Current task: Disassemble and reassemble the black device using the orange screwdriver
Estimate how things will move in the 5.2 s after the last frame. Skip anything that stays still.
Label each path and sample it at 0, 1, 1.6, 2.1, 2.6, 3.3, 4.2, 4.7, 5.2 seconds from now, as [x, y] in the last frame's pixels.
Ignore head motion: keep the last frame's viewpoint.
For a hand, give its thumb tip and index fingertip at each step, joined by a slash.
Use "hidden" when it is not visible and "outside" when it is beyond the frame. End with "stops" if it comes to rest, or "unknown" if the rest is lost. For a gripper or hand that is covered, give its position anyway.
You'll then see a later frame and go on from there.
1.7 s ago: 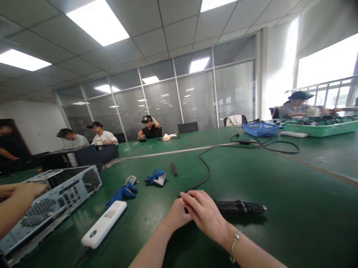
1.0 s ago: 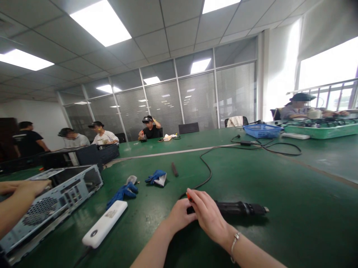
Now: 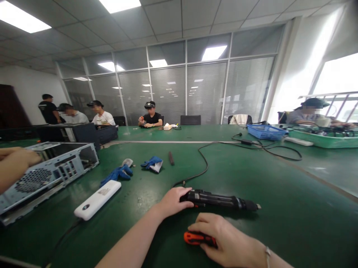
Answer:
black corded electric driver body: [218, 200] [218, 190] [280, 192] [332, 194] [329, 189] [335, 202] [335, 202] [335, 202] [282, 187]
black plastic housing cover: [210, 197] [212, 187] [267, 186] [313, 185] [309, 187] [273, 181] [207, 206] [208, 207] [209, 209]
left hand: [194, 206]/[194, 189] [189, 201]/[189, 184] [188, 203]/[190, 194] [188, 199]/[190, 194] [187, 199]/[190, 195] [187, 200]/[190, 194] [194, 215]/[195, 199] [192, 216]/[192, 202] [192, 217]/[192, 202]
right hand: [207, 247]/[189, 233] [229, 196]/[224, 188] unknown

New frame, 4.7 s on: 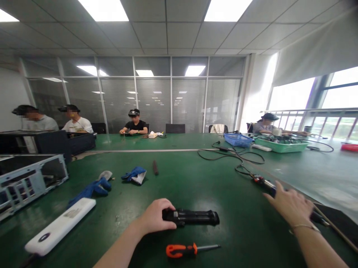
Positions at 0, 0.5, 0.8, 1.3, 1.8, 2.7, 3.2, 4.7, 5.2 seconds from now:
black corded electric driver body: [286, 197] [251, 189] [236, 185] [202, 198] [199, 201] [198, 200] [195, 200] [193, 200] [193, 200]
black plastic housing cover: [191, 217] [192, 219] [193, 220] [193, 220] [191, 219] [191, 205] [189, 197] stops
left hand: [175, 230]/[176, 214] [175, 231]/[176, 214] [176, 232]/[176, 214] [177, 233]/[177, 214] [178, 235]/[178, 215] [174, 215]/[177, 199] [174, 206]/[176, 192] stops

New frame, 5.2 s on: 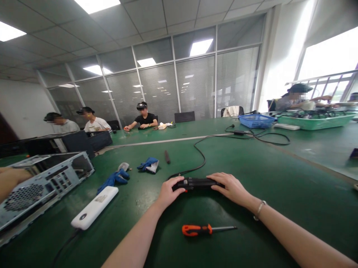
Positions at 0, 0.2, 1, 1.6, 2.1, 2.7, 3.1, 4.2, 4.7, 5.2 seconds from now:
orange-handled screwdriver: [205, 230] [205, 230] [205, 230] [205, 230] [205, 230] [205, 230] [205, 230] [205, 230] [196, 175] [196, 184]
black plastic housing cover: [199, 182] [198, 181] [199, 182] [199, 183] [199, 182] [199, 183] [198, 183] [196, 186] [193, 186] [193, 186]
right hand: [212, 186]/[207, 178] [213, 185]/[207, 177] [212, 186]/[207, 178] [212, 187]/[206, 179] [212, 187]/[206, 179] [212, 187]/[206, 178] [212, 188]/[207, 180] [205, 194]/[201, 183] [193, 184]/[191, 171] [196, 187]/[192, 172]

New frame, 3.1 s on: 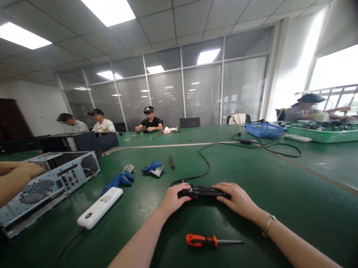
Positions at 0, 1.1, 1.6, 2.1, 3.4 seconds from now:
orange-handled screwdriver: [210, 241] [210, 241] [203, 181] [202, 190] [196, 188]
black plastic housing cover: [204, 191] [202, 193] [199, 193] [198, 193] [195, 194]
left hand: [190, 199]/[192, 188] [189, 201]/[191, 191] [188, 201]/[191, 192] [189, 201]/[191, 191] [192, 208]/[191, 190]
right hand: [218, 197]/[212, 188] [211, 202]/[207, 190] [200, 190]/[197, 177] [203, 193]/[200, 179] [199, 195]/[193, 180]

